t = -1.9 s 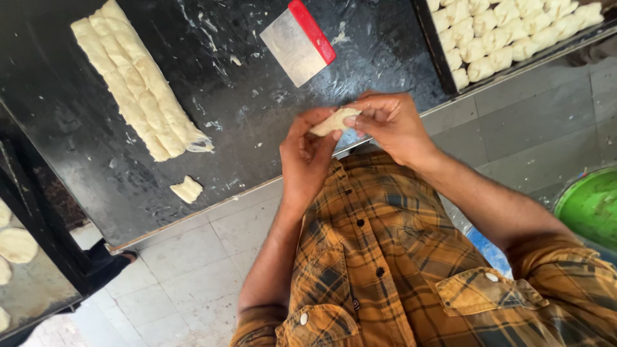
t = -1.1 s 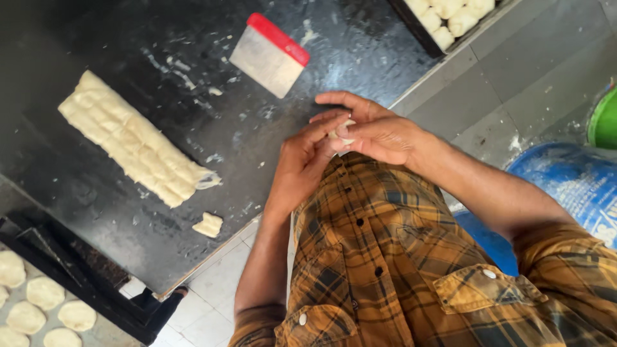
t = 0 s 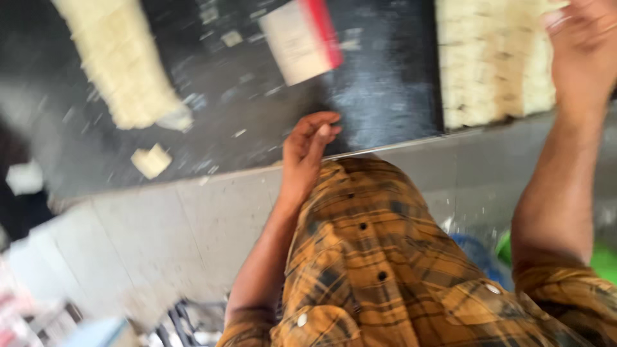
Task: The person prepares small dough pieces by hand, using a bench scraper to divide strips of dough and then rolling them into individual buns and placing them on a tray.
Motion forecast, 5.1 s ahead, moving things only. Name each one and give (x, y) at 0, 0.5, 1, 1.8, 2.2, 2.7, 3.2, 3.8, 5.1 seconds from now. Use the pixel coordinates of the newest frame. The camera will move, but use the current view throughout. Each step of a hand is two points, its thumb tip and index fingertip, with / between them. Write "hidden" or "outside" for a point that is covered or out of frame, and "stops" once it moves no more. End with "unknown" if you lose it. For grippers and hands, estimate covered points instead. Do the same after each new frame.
small dough piece: (151, 161) (113, 145) (150, 160) (124, 160) (138, 139) (189, 136) (177, 127) (171, 114) hidden
left hand: (327, 126)/(334, 116) (143, 190)/(142, 182) (187, 155)/(188, 142) (168, 152)/(158, 137) (196, 138)/(192, 108) (218, 134)/(230, 109) (222, 131)/(222, 117) (221, 119)/(234, 95) (294, 109)/(301, 102)
right hand: (551, 18)/(542, 16) (163, 139)/(156, 128) (183, 109)/(172, 107) (206, 137)/(193, 132) (208, 144)/(198, 133) (231, 154)/(209, 136) (235, 119)/(226, 103) (209, 120)/(208, 88) outside

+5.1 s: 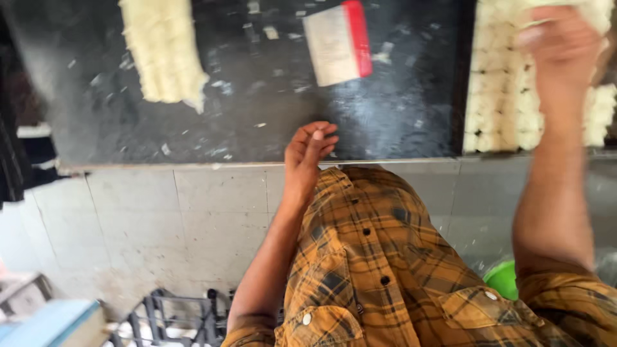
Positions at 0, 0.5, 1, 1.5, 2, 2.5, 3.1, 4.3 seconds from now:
long dough strip: (162, 43) (162, 43) (155, 105) (149, 165) (165, 193) (193, 184) (321, 170) (377, 163)
left hand: (318, 132)/(326, 125) (177, 203)/(187, 191) (147, 148)/(170, 129) (97, 203)/(152, 165) (111, 230)/(163, 197) (125, 199)/(184, 183) (261, 141)/(305, 161) (312, 146)/(337, 160)

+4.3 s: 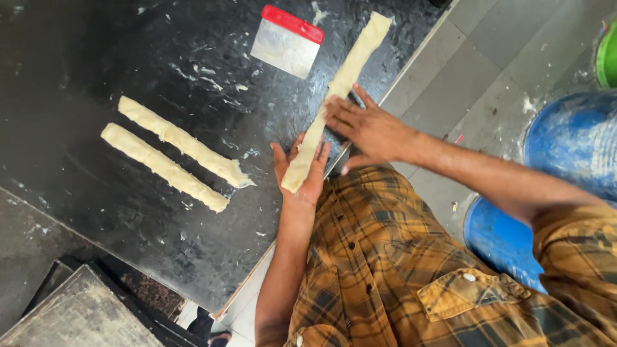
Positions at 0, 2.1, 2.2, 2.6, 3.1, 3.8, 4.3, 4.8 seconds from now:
red-handled bench scraper: (287, 41) (277, 55) (285, 49) (321, 22) outside (342, 45) (347, 41) (337, 36)
long dough strip: (332, 101) (312, 117) stops
left hand: (271, 142)/(305, 131) (233, 202)/(223, 200) (230, 202)/(224, 202) (235, 195)/(238, 196) (248, 192)/(252, 199) (253, 191)/(259, 195) (273, 172)/(275, 172) (286, 159)/(290, 158)
right hand: (348, 172)/(324, 112) (249, 64)/(262, 51) unknown

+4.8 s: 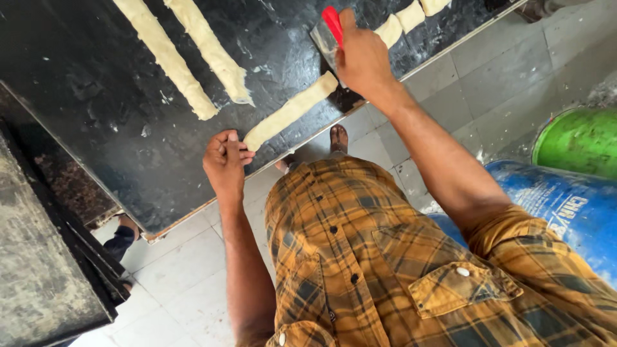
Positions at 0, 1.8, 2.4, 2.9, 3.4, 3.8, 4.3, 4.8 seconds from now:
red-handled bench scraper: (328, 37) (265, 40) (261, 38) stops
small dough piece: hidden (204, 155) (184, 177) (190, 174) (250, 159) (298, 127) (341, 111) (326, 88)
left hand: (233, 135)/(237, 135) (211, 158)/(196, 140) (178, 174)/(181, 166) (190, 176)/(181, 170) (252, 160)/(235, 148) (292, 133)/(295, 110) (346, 119)/(343, 103) (317, 97)/(324, 69)
right hand: (342, 56)/(346, 27) (281, 35)/(287, 32) (195, 116)/(181, 111) (220, 145)/(208, 140) (264, 145)/(251, 141) (307, 146)/(298, 133) (352, 104)/(339, 90) (328, 120)/(327, 91)

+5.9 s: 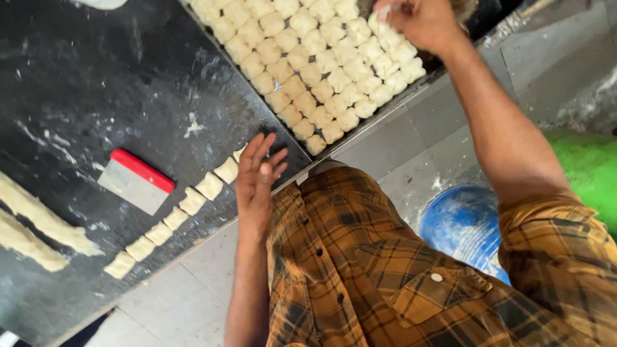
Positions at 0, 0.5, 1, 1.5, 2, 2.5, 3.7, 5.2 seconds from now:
small dough piece: (196, 149) (196, 149) (228, 207) (159, 245) (146, 254) (187, 232) hidden hidden
small dough piece: (241, 154) (241, 154) (241, 154) (241, 154) (241, 154) (241, 154) (241, 154) (177, 269)
left hand: (267, 163)/(260, 136) (204, 208)/(202, 195) (238, 199)/(231, 179) (172, 232)/(175, 213) (170, 248)/(156, 236) (194, 223)/(199, 203) (253, 203)/(249, 186) (131, 320)/(123, 315)
right hand: (385, 10)/(392, 5) (293, 122)/(281, 116) (249, 198)/(231, 180) (189, 246)/(162, 240) (173, 235)/(165, 221) (206, 239)/(191, 234) outside (148, 257)/(145, 262)

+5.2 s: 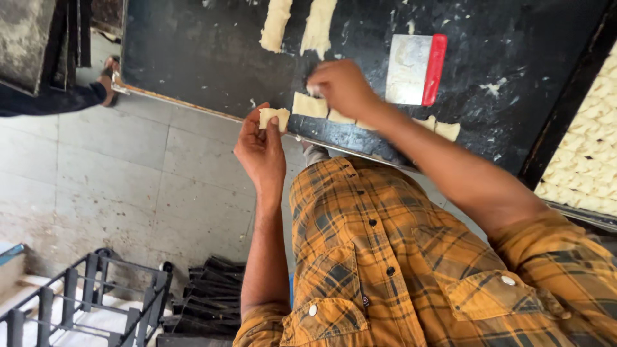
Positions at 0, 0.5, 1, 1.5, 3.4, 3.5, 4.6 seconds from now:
small dough piece: (274, 120) (352, 103) (374, 113) (404, 112) hidden hidden hidden
small dough piece: (446, 131) (446, 131) (446, 131) (446, 131) (446, 131) (439, 131) (322, 137)
left hand: (274, 119)/(269, 107) (367, 112)/(376, 89) (411, 116)/(425, 96) (464, 126)/(470, 110) (510, 135)/(506, 129) (492, 126)/(489, 118) (324, 134)/(320, 123)
right hand: (317, 86)/(306, 86) (384, 110)/(383, 105) (414, 132)/(417, 122) (469, 115)/(463, 100) outside outside (346, 55)/(346, 49)

